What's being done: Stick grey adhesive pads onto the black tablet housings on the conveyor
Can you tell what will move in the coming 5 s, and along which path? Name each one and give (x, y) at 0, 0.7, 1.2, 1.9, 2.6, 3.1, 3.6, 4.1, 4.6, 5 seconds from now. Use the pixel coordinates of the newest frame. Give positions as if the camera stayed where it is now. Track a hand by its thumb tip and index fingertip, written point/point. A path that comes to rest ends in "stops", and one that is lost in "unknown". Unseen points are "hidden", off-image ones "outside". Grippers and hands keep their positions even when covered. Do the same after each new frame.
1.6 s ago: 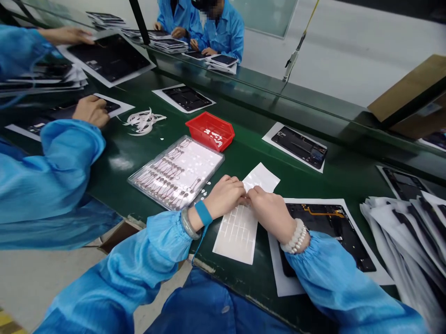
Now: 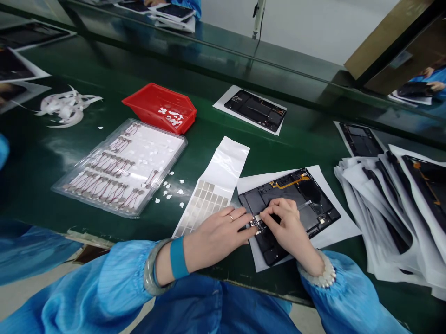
tiny wired component: hidden hidden hidden hidden hidden hidden hidden (149, 172) (179, 215) (168, 205)
left hand: (247, 238)/(255, 230) (248, 241)/(255, 221) (252, 235)/(258, 217) (254, 225)/(257, 219) (254, 225)/(259, 218) (254, 224)/(261, 215) (152, 184)/(153, 186) (146, 169)/(146, 176) (177, 232)/(181, 228) (161, 211)/(168, 201)
right hand: (261, 212)/(262, 221) (261, 212)/(262, 220) (277, 204)/(272, 205) (274, 202)/(269, 204) (273, 203)/(268, 205) (273, 202)/(269, 205) (274, 210)/(272, 206) (251, 212)/(252, 209) (161, 222)/(172, 227) (163, 206)/(177, 213)

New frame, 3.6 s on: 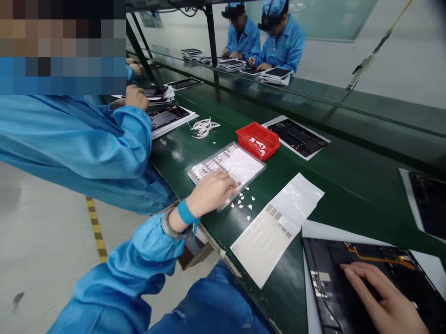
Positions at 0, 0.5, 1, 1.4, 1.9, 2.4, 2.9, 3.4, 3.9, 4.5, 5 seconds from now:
tiny wired component: hidden (237, 182) (262, 227) (253, 214) (254, 214) (253, 218) (295, 233) (368, 324) outside outside outside
left hand: (241, 192)/(238, 193) (238, 179)/(234, 184) (260, 240)/(259, 238) (251, 216)/(256, 212) (253, 218)/(253, 216) (250, 215)/(249, 223) (235, 185)/(242, 182) (371, 321)/(347, 327) (343, 327)/(347, 330) (343, 326)/(348, 330) (335, 318)/(344, 324)
right hand: (347, 278)/(342, 272) (326, 262)/(323, 261) (251, 226)/(250, 233) (251, 213)/(254, 223) (258, 219)/(252, 216) (259, 221)/(251, 219) (303, 235)/(295, 236) (371, 323)/(363, 332) outside outside outside

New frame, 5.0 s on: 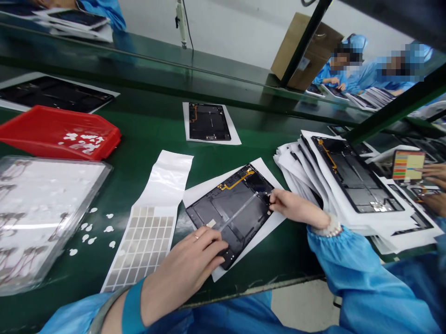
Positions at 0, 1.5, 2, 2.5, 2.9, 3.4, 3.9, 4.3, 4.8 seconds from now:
black tablet housing on white foam sheet: (233, 213) (232, 125) stops
black tablet housing on white foam sheet: (209, 122) (182, 115) (190, 147) (210, 231) (210, 231) (210, 231) (234, 213) stops
small grey adhesive pad: hidden hidden hidden hidden (138, 209) (194, 207) (214, 223) stops
right hand: (272, 202)/(271, 202) (201, 115)/(207, 114) unknown

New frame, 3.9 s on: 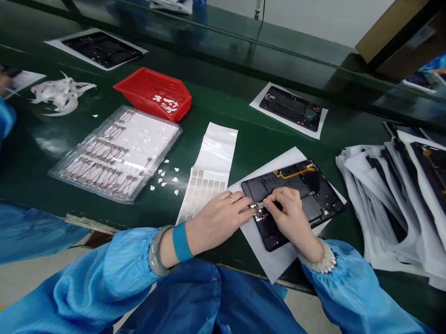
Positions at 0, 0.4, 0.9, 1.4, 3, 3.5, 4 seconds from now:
black tablet housing on white foam sheet: (293, 202) (292, 202) (292, 202) (292, 201) (293, 201) (259, 222) (259, 222)
small grey adhesive pad: (260, 205) (260, 205) (259, 205) (260, 205) hidden (253, 214) (253, 214)
tiny wired component: hidden hidden hidden hidden hidden (145, 164) (119, 149)
left hand: (247, 215)/(253, 212) (247, 214)/(253, 212) (249, 215)/(253, 212) (255, 220)/(260, 205) (258, 216)/(261, 205) (138, 162)/(138, 164) (114, 154)/(124, 159)
right hand: (265, 200)/(265, 206) (264, 199)/(264, 207) (264, 200)/(264, 207) (267, 199)/(266, 205) (281, 192)/(279, 194) unknown

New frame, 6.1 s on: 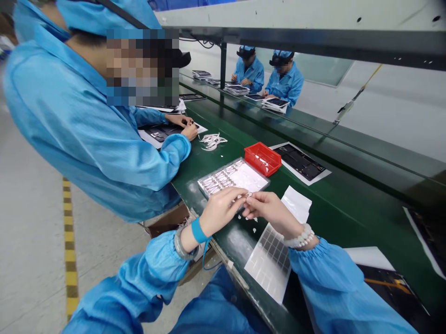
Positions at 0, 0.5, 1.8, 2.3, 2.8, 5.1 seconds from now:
black tablet housing on white foam sheet: (380, 299) (380, 299) (380, 299) (380, 299) (383, 313) (305, 160)
black tablet housing on white foam sheet: (429, 238) (429, 238) (429, 238) (429, 238) (429, 238) (358, 198)
tiny wired component: (248, 195) (250, 205) (259, 212) (320, 264) outside hidden
left hand: (244, 199)/(249, 196) (248, 205)/(254, 205) (235, 190)/(245, 187) (321, 260)/(316, 275) outside unknown
right hand: (241, 199)/(246, 206) (243, 209)/(245, 216) (260, 215)/(262, 219) (323, 267)/(318, 266) outside (381, 205)/(388, 206)

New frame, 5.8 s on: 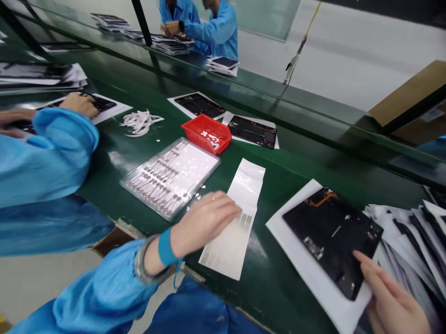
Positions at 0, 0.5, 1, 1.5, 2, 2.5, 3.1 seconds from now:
black tablet housing on white foam sheet: (333, 237) (330, 246) stops
left hand: (240, 217)/(244, 215) (232, 205)/(230, 203) (236, 201)/(228, 202) (235, 200)/(228, 201) (237, 208)/(229, 202) (234, 203)/(228, 201) (235, 210)/(229, 203)
right hand: (359, 259)/(351, 251) (275, 235)/(269, 233) (235, 202)/(237, 205) (239, 203)/(238, 204) (234, 200)/(236, 200) (230, 205)/(234, 206) (235, 207)/(235, 206)

